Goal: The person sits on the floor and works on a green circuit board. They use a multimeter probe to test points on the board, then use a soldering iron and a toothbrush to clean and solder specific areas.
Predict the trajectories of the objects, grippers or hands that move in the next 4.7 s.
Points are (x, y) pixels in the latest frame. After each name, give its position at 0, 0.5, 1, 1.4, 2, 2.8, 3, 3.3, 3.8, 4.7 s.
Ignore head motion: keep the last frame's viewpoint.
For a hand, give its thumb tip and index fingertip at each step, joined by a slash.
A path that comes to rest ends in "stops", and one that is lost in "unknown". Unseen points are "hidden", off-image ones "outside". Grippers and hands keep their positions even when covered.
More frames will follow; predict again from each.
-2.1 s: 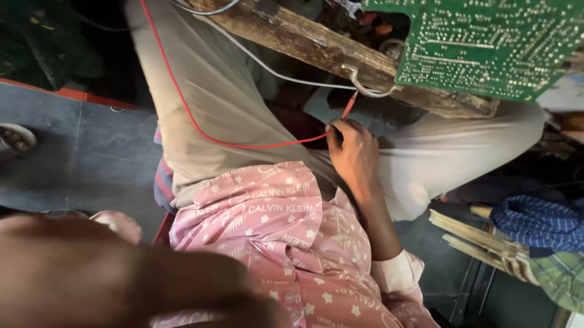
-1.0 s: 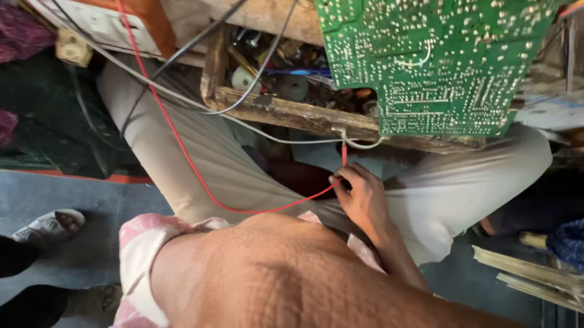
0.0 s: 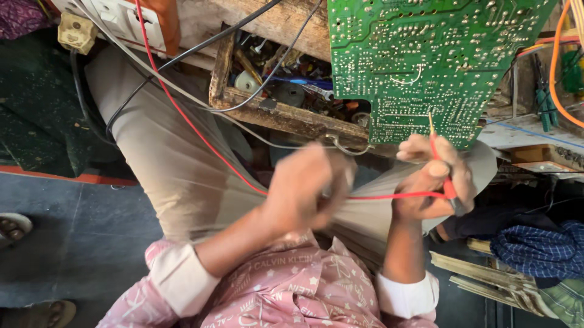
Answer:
red multimeter probe: (441, 167) (407, 147) (366, 145) (360, 146) (357, 136) (353, 130) stops
left hand: (348, 170)/(353, 157) (355, 139)/(355, 115) (331, 146)/(336, 131) (329, 145)/(335, 132) (324, 141)/(329, 128) stops
right hand: (436, 165)/(441, 141) (393, 124)/(407, 112) (354, 119)/(361, 112) (351, 117)/(355, 109) (350, 109)/(354, 99) (346, 102)/(349, 91) (345, 101)/(348, 91) (344, 102)/(347, 89) (344, 102)/(347, 90) (350, 100)/(354, 87)

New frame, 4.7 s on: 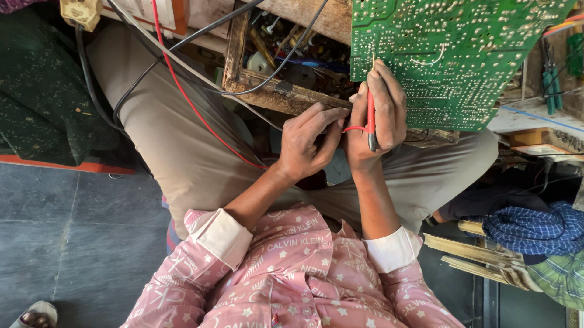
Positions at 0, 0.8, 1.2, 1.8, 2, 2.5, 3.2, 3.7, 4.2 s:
red multimeter probe: (370, 110) (374, 115) (379, 120) stops
right hand: (366, 82)/(373, 69) (368, 86)/(375, 76) (375, 92)/(380, 82) (374, 95)/(379, 86) (374, 95)/(378, 87) (371, 95)/(376, 86) (369, 95)/(371, 86) (372, 94)/(375, 85) (374, 92)/(378, 83)

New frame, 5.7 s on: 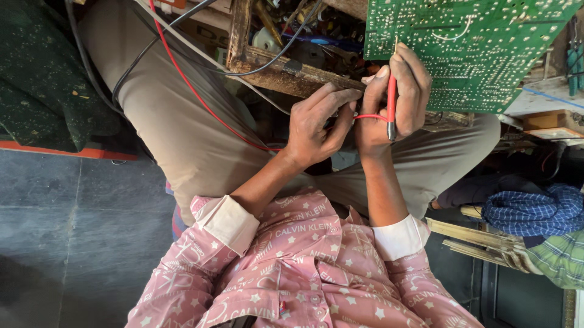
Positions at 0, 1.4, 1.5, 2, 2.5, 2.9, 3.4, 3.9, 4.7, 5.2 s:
red multimeter probe: (391, 97) (386, 88) (385, 87) (383, 89) (380, 85) stops
right hand: (390, 66)/(395, 54) (379, 57)/(384, 47) (379, 58)/(383, 47) (377, 59)/(382, 46) (375, 56)/(380, 42) (376, 58)/(382, 44) (376, 57)/(383, 45) (380, 57)/(387, 44) (378, 58)/(385, 41) (376, 56)/(382, 39)

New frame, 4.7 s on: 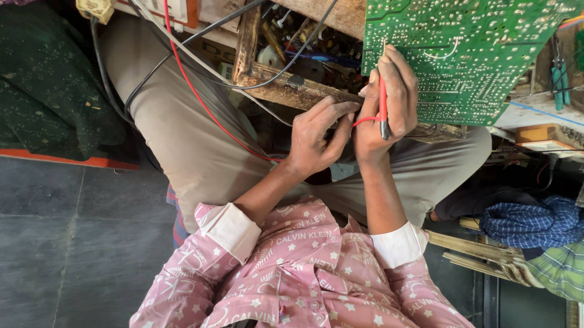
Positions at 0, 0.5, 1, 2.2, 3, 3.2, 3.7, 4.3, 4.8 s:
red multimeter probe: (383, 98) (383, 97) (382, 98) (385, 103) (384, 100) (385, 103) (387, 111) (378, 113) (374, 114)
right hand: (377, 73)/(384, 57) (376, 71)/(380, 56) (375, 73)/(381, 57) (378, 74)/(384, 62) (378, 72)/(385, 60) (377, 74)/(384, 63) (382, 79)/(388, 72) (373, 79)/(380, 74) (369, 82)/(378, 76)

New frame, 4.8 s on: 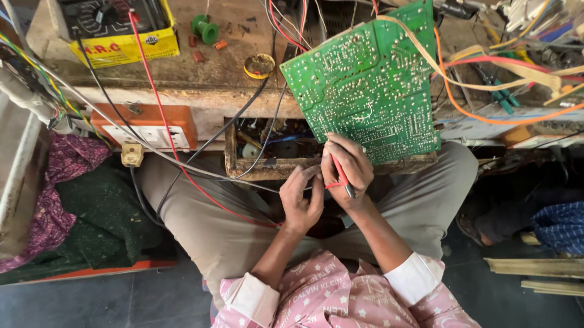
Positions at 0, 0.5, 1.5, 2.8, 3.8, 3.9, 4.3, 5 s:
red multimeter probe: (339, 169) (342, 172) (346, 168) (342, 169) (338, 163) (336, 160) (336, 163) (335, 158)
left hand: (317, 175)/(319, 167) (317, 173)/(319, 166) (308, 118)/(308, 109) (310, 117)/(311, 108) (310, 158)/(310, 143) (310, 163)/(311, 150) (306, 164)/(307, 154) (306, 164)/(307, 156)

